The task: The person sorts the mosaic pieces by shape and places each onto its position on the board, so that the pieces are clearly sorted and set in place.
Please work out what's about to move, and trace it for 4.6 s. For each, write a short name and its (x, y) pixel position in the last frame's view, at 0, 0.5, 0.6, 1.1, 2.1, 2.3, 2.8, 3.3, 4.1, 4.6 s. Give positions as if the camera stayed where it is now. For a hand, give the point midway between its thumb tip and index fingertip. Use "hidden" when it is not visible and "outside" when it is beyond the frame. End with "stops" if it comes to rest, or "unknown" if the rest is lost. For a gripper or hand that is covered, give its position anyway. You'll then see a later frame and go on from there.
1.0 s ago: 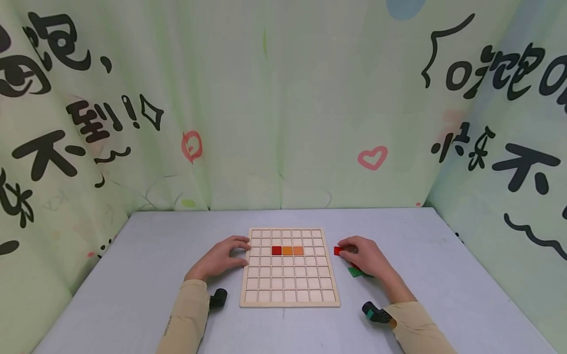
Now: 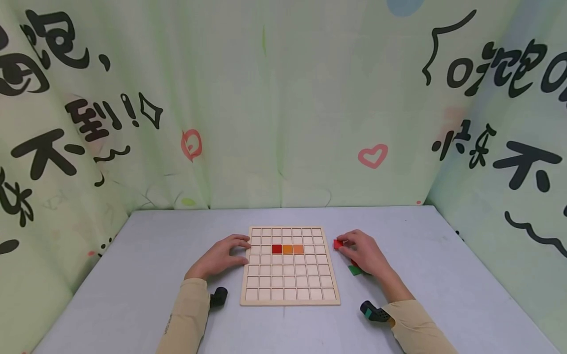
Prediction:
red square tile: (338, 244) (334, 240) (331, 239) (319, 241) (309, 248) stops
right hand: (344, 242) (341, 238) (339, 237) (327, 239) (317, 246) stops

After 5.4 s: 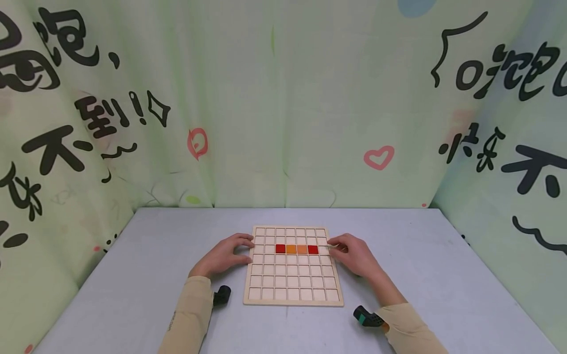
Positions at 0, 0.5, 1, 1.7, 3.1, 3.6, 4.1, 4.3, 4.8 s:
right hand: (336, 245) (356, 247) (368, 253) (375, 261) (377, 268) (379, 265) (374, 273) stops

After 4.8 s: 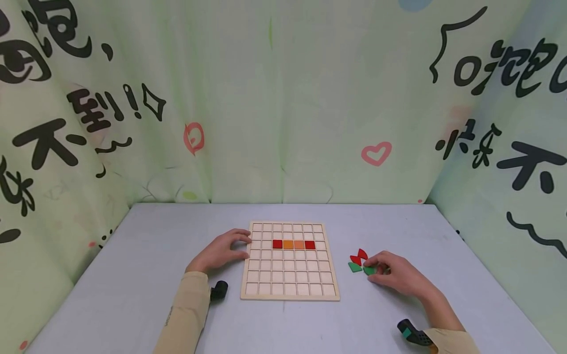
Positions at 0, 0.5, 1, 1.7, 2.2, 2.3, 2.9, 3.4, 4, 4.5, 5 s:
green quarter-circle tile: (369, 270) (367, 267) (334, 255) (288, 252) (277, 255) stops
right hand: (371, 270) (370, 265) (339, 254) (294, 252) (284, 254) (284, 253) (285, 252) (284, 252) (285, 252) (286, 252) (290, 250)

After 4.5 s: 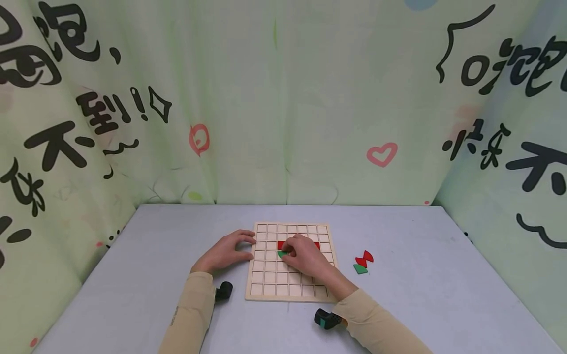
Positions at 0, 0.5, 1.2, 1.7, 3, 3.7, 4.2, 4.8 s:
right hand: (290, 253) (294, 251) (329, 250) (358, 254) (367, 269) (364, 272) (361, 267) (356, 269)

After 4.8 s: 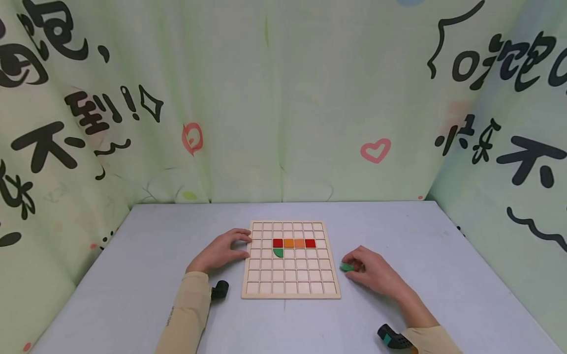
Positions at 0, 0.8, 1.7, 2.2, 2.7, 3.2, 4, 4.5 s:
green quarter-circle tile: (346, 267) (345, 271) (326, 255) (305, 253) (291, 253) stops
right hand: (351, 265) (351, 270) (334, 254) (312, 252) (298, 253) stops

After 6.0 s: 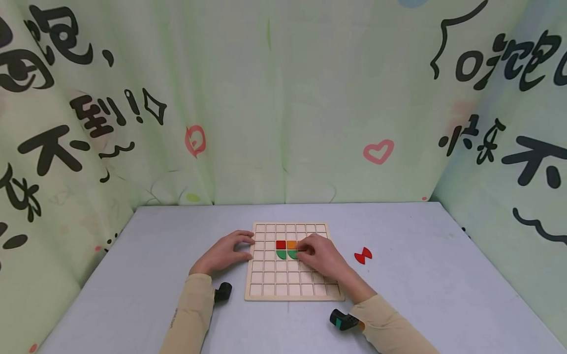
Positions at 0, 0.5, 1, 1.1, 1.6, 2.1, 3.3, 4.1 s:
red quarter-circle tile: (367, 253) (367, 253) (367, 252) (367, 252) (367, 252) (369, 247) (374, 249) (351, 241)
right hand: (304, 250) (324, 243) (356, 240) (362, 242) (370, 250) (371, 246) (379, 248) (358, 240)

